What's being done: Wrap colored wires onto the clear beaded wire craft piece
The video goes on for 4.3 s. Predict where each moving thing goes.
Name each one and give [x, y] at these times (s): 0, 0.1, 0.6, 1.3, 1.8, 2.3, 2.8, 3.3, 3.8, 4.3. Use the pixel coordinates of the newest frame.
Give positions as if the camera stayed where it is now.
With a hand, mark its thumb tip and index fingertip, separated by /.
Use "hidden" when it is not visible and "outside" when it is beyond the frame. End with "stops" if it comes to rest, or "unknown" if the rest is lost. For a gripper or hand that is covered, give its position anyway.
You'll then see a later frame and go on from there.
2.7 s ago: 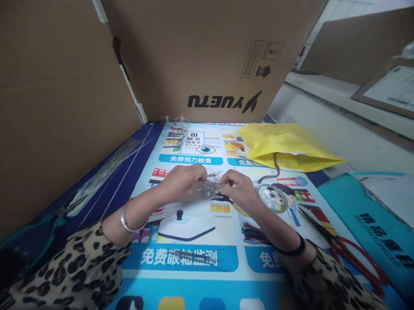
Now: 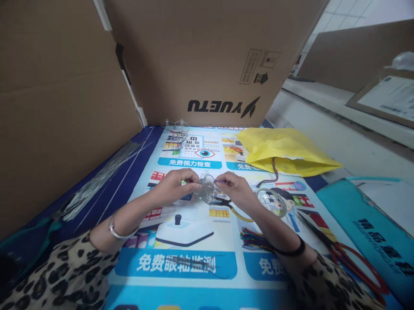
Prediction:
clear beaded wire craft piece: [207, 189] [205, 191] [199, 197] [201, 199] [201, 199] [201, 202] [202, 203] [202, 203] stops
left hand: [200, 185]/[198, 187] [198, 187]/[196, 190] [191, 197]/[189, 199] [192, 196]/[190, 200] [192, 197]/[189, 199] [191, 200]/[189, 204] [192, 201]/[189, 206] [192, 201]/[189, 205] [192, 203]/[191, 210] [190, 202]/[189, 209]
right hand: [217, 183]/[215, 184] [215, 184]/[213, 186] [211, 192]/[208, 192] [215, 194]/[212, 195] [220, 203]/[214, 200] [220, 203]/[213, 199] [220, 201]/[214, 199] [221, 204]/[215, 204] [211, 211]/[211, 208] [213, 210]/[210, 211]

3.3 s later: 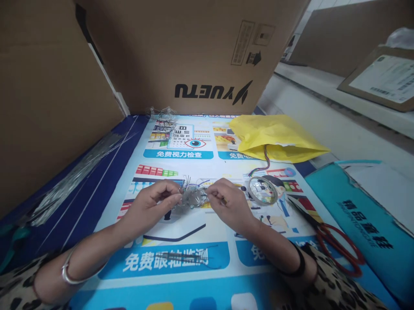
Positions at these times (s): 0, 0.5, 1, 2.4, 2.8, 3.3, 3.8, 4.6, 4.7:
right hand: [212, 195]/[206, 196] [202, 203]/[202, 201] [204, 203]/[201, 203] [212, 196]/[195, 193] [212, 195]/[193, 194] [210, 194]/[196, 200] [212, 199]/[201, 200] [215, 200]/[206, 203] [215, 201]/[207, 205]

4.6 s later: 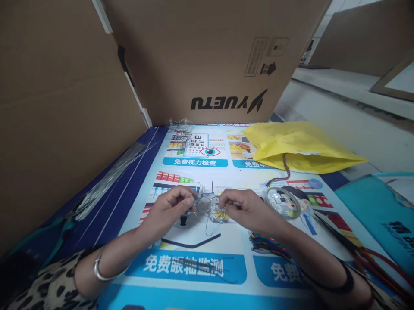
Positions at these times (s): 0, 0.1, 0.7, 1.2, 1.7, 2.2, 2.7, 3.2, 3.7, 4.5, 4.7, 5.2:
clear beaded wire craft piece: [206, 207] [207, 207] [205, 205] [206, 194] [210, 180] [212, 179] [213, 181] [210, 182] [211, 178] [212, 178] [211, 179] [215, 180]
short green wire: hidden hidden hidden hidden hidden hidden hidden hidden hidden hidden [278, 237] [254, 207]
left hand: [192, 199]/[191, 204] [193, 199]/[192, 205] [189, 197]/[189, 201] [193, 190]/[189, 189] [204, 168]/[200, 173] [207, 174]/[206, 178] [212, 181]/[213, 189] [211, 179]/[209, 185] [208, 181]/[206, 183] [209, 183]/[208, 187] [209, 184]/[208, 188] [212, 186]/[210, 188]
right hand: [230, 209]/[222, 212] [230, 210]/[222, 213] [226, 202]/[219, 200] [222, 189]/[220, 188] [221, 175]/[219, 174] [219, 176]/[218, 174] [220, 183]/[215, 172] [221, 188]/[209, 171] [245, 196]/[246, 205] [284, 236]/[280, 241] [288, 233]/[283, 238] [263, 214]/[255, 210]

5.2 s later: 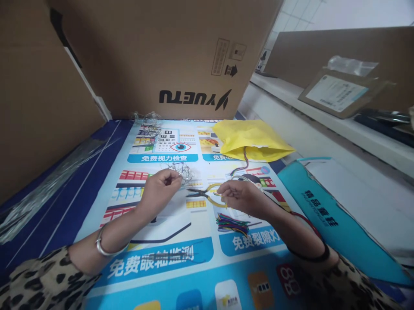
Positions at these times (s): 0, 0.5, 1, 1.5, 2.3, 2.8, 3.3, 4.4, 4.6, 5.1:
short green wire: [219, 194] [211, 200] [208, 192] [212, 186] [206, 186] [205, 179] [205, 181] [186, 178] stops
right hand: [226, 199]/[220, 197] [214, 200]/[215, 202] [219, 192]/[212, 196] [218, 182]/[220, 187] [213, 187]/[211, 191] [209, 178]/[210, 179] [208, 180]/[208, 183] [190, 178]/[188, 180] [187, 179]/[186, 181] [185, 176]/[188, 181]

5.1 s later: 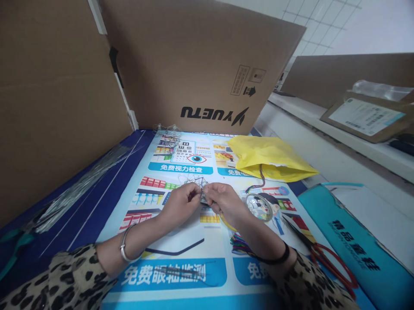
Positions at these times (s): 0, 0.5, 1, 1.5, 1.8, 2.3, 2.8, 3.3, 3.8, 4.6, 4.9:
left hand: [196, 196]/[200, 198] [197, 194]/[199, 192] [193, 194]/[196, 196] [197, 193]/[188, 199] [202, 190]/[197, 199] [202, 194]/[202, 196] [196, 195]/[202, 201] [194, 195]/[201, 201] [201, 194]/[195, 193] stops
right hand: [203, 189]/[205, 194] [203, 193]/[203, 195] [204, 194]/[203, 194] [208, 193]/[199, 192] [209, 192]/[204, 198] [207, 196]/[208, 199] [208, 195]/[207, 202] [208, 196]/[204, 198] [209, 194]/[205, 200] [206, 188]/[199, 185] [204, 190]/[197, 188]

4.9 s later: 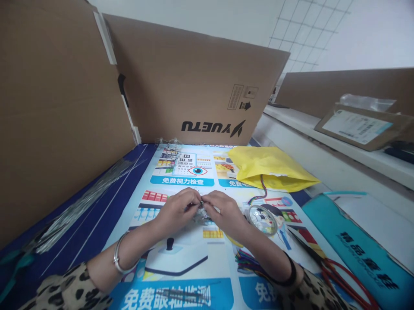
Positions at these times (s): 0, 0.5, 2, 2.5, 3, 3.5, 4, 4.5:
left hand: [195, 203]/[198, 210] [187, 199]/[191, 207] [189, 210]/[196, 215] [194, 211]/[193, 212] [189, 208]/[191, 210] [191, 206]/[192, 211] [191, 205]/[192, 211] [184, 202]/[189, 207]
right hand: [205, 204]/[198, 202] [211, 206]/[206, 210] [206, 212]/[202, 211] [203, 210]/[201, 215] [204, 209]/[200, 212] [202, 208]/[197, 209] [207, 208]/[201, 211] [211, 212]/[207, 217]

